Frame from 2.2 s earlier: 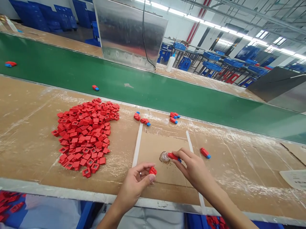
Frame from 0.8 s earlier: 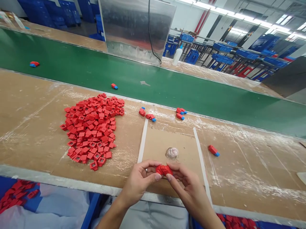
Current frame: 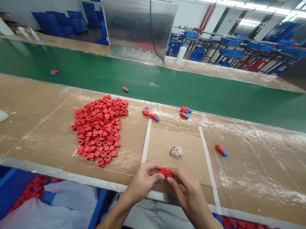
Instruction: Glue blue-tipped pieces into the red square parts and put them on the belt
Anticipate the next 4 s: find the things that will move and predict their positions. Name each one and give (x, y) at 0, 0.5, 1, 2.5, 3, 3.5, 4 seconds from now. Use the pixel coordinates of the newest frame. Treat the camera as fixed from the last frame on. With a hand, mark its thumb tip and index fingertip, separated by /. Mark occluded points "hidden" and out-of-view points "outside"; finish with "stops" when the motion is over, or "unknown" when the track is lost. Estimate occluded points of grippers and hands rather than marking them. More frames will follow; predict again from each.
red piece with blue tip: (185, 115) (185, 115) (185, 115) (185, 149) (183, 150) (186, 149) (177, 167)
left hand: (168, 175)/(170, 170) (117, 136)/(117, 134) (116, 134)/(117, 136) (163, 172)/(163, 163) (163, 173)/(163, 165) (163, 173)/(163, 163) (166, 175)/(163, 165)

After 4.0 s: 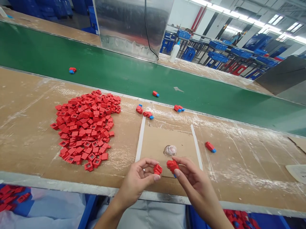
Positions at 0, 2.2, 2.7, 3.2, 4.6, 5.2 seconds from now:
red square part: hidden hidden (114, 141) (132, 149) (150, 159) (160, 168)
red piece with blue tip: (156, 94) (156, 94) (177, 86) (188, 81) (178, 149) (187, 153)
left hand: (161, 177)/(159, 166) (114, 111)/(119, 112) (121, 141)/(124, 137) (134, 151)/(136, 144) (154, 162)/(153, 155) (164, 173)/(162, 163)

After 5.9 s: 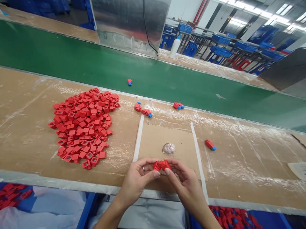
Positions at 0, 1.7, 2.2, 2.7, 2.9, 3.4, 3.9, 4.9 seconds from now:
red square part: hidden hidden hidden hidden (125, 143) (132, 148) (139, 154) (154, 167)
red piece with blue tip: (130, 82) (130, 82) (130, 82) (148, 81) (156, 83) (210, 138) (218, 158) (175, 154)
left hand: (162, 172)/(161, 162) (109, 120)/(108, 124) (107, 120)/(109, 119) unknown

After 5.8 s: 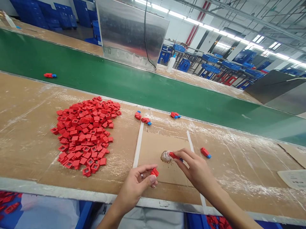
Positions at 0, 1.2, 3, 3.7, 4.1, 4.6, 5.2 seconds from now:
red piece with blue tip: (175, 156) (164, 176) hidden hidden hidden hidden hidden
red square part: hidden hidden hidden (133, 158) (145, 165) (157, 172) (157, 174)
red piece with blue tip: (174, 115) (174, 115) (174, 115) (176, 129) (177, 128) (183, 128) (179, 152)
left hand: (157, 176)/(158, 166) (160, 180)/(161, 173) (118, 128)/(121, 131) (135, 161)/(136, 154) (150, 168)/(149, 158) (160, 179)/(158, 168) (160, 181)/(158, 169)
right hand: (176, 157)/(173, 157) (165, 180)/(162, 180) unknown

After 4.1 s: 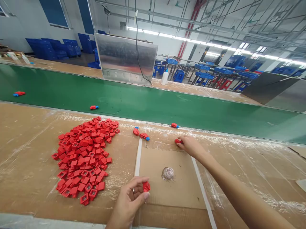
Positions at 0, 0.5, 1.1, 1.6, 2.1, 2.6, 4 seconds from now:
red square part: (146, 187) (159, 195) (158, 198) stops
red piece with blue tip: (178, 141) (184, 141) (180, 170) (178, 172) (177, 172) (176, 175) (171, 190)
left hand: (151, 191)/(150, 179) (162, 204)/(160, 190) stops
right hand: (178, 142)/(180, 144) (183, 142)/(183, 143) (181, 172)/(177, 167) (177, 174)/(177, 173) (176, 175)/(177, 175) (176, 176)/(176, 178) (174, 197)/(172, 185)

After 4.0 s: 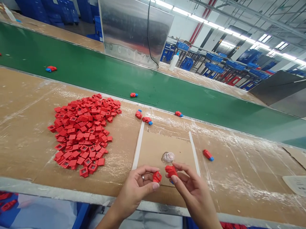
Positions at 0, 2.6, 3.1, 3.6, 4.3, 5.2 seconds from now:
red piece with blue tip: (134, 95) (134, 95) (134, 95) (181, 112) (238, 171) (236, 170)

